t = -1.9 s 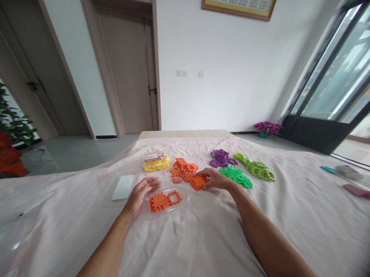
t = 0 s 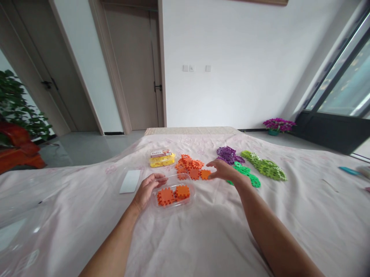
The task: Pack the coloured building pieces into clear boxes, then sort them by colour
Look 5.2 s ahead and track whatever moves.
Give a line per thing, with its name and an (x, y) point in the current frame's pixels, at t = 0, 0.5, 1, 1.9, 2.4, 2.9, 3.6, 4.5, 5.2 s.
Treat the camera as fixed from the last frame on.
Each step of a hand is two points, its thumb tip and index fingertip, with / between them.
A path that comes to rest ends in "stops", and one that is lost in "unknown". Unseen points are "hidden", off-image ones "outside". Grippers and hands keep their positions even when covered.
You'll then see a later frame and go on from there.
solid bright orange square piece: (182, 192) (182, 192) (182, 192) (182, 192) (187, 193) (186, 184) (182, 183) stops
solid bright orange square piece: (205, 175) (207, 172) (183, 177) (174, 186) (171, 184) stops
orange openwork building piece: hidden hidden hidden hidden hidden hidden hidden (200, 167) (186, 195)
right hand: (210, 177)/(207, 166) (210, 178)/(208, 168) (188, 177)/(187, 174) (184, 178)/(182, 179) (189, 200)/(188, 189) (189, 181)/(189, 180) (189, 172)/(188, 173) (197, 176)/(195, 166) (202, 169)/(200, 163)

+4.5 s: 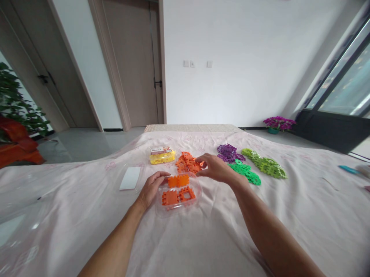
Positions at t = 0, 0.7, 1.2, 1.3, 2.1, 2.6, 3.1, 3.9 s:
orange openwork building piece: (201, 165) (187, 193) (187, 193) (187, 193) hidden hidden hidden hidden
orange square building piece: hidden (196, 170) (197, 169) (198, 170) (172, 192) (170, 197) stops
orange square frame piece: hidden hidden hidden hidden hidden (197, 169) (196, 169) (188, 188)
right hand: (198, 173)/(196, 164) (203, 167)/(201, 160) (195, 174)/(196, 169) (195, 174)/(197, 169) (175, 190)/(173, 183) (200, 166)/(201, 156) (200, 167)/(200, 157) (193, 188)/(185, 177)

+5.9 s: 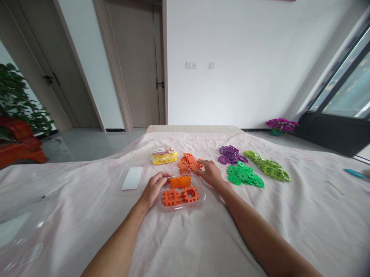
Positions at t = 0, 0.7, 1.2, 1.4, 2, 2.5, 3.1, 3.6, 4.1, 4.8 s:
orange square building piece: hidden (197, 166) (195, 169) (191, 186) (190, 194) (190, 194) hidden hidden hidden hidden
orange lattice square piece: hidden hidden hidden hidden (199, 173) (190, 167) (186, 190) (177, 185) stops
solid orange square piece: hidden hidden hidden hidden hidden hidden (201, 163) (201, 163) (201, 163) (193, 169)
right hand: (196, 170)/(197, 164) (195, 171)/(197, 163) (200, 172)/(193, 163) (201, 188)/(189, 174) (201, 179)/(198, 174) (193, 173)/(192, 164) (193, 192)/(187, 186) (186, 178)/(185, 179) (202, 168)/(202, 160) (200, 175)/(195, 168)

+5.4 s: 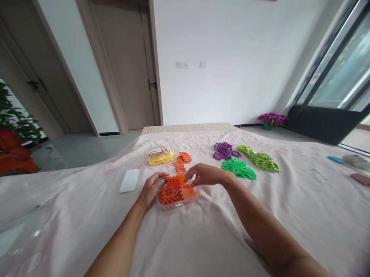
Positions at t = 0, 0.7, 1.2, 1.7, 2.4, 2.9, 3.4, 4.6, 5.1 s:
orange square building piece: hidden (184, 158) (178, 160) (165, 191) (162, 194) stops
orange openwork building piece: hidden hidden hidden hidden (181, 170) (184, 169) (184, 173) (184, 191) (184, 191)
left hand: (166, 181)/(168, 176) (165, 179)/(168, 177) (165, 179)/(168, 176) (163, 175)/(168, 175) (167, 187)/(170, 175) (169, 192)/(171, 173) (169, 193)/(170, 173) (164, 179)/(168, 176) (162, 177)/(166, 174)
right hand: (193, 185)/(184, 183) (189, 163)/(186, 155) (184, 163)/(183, 158) (173, 195)/(166, 190) (188, 165)/(185, 163) (183, 175)/(184, 170) (191, 181)/(183, 170) (186, 168)/(180, 160) (183, 174)/(177, 165)

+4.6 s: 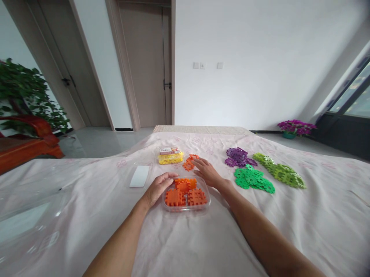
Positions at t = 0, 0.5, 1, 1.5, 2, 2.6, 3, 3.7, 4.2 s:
orange four-pane window piece: (188, 166) (189, 169) (191, 171) (200, 168) (193, 181) (188, 181) stops
right hand: (196, 171)/(191, 162) (193, 177)/(187, 167) (192, 176)/(192, 173) (200, 160)/(199, 163) (193, 173)/(191, 174) (191, 174)/(188, 174) (193, 177)/(190, 177) (197, 166)/(195, 167) (198, 167)/(196, 158)

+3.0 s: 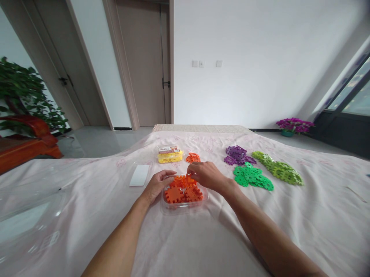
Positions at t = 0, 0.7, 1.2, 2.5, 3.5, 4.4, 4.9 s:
orange square building piece: (193, 158) (193, 158) (193, 158) (194, 185) (194, 188) hidden hidden
solid orange square piece: hidden hidden hidden (190, 162) (191, 162) (178, 186) (176, 189)
left hand: (175, 179)/(176, 174) (174, 177)/(176, 173) (172, 174)/(175, 173) (172, 175)/(176, 173) (172, 175)/(175, 174) (170, 172)/(177, 171) (177, 189)/(179, 170)
right hand: (193, 175)/(190, 175) (197, 165)/(194, 166) (198, 166)/(195, 156) (201, 187)/(189, 176) (192, 167)/(191, 160) (184, 192)/(176, 185) (195, 163)/(191, 160)

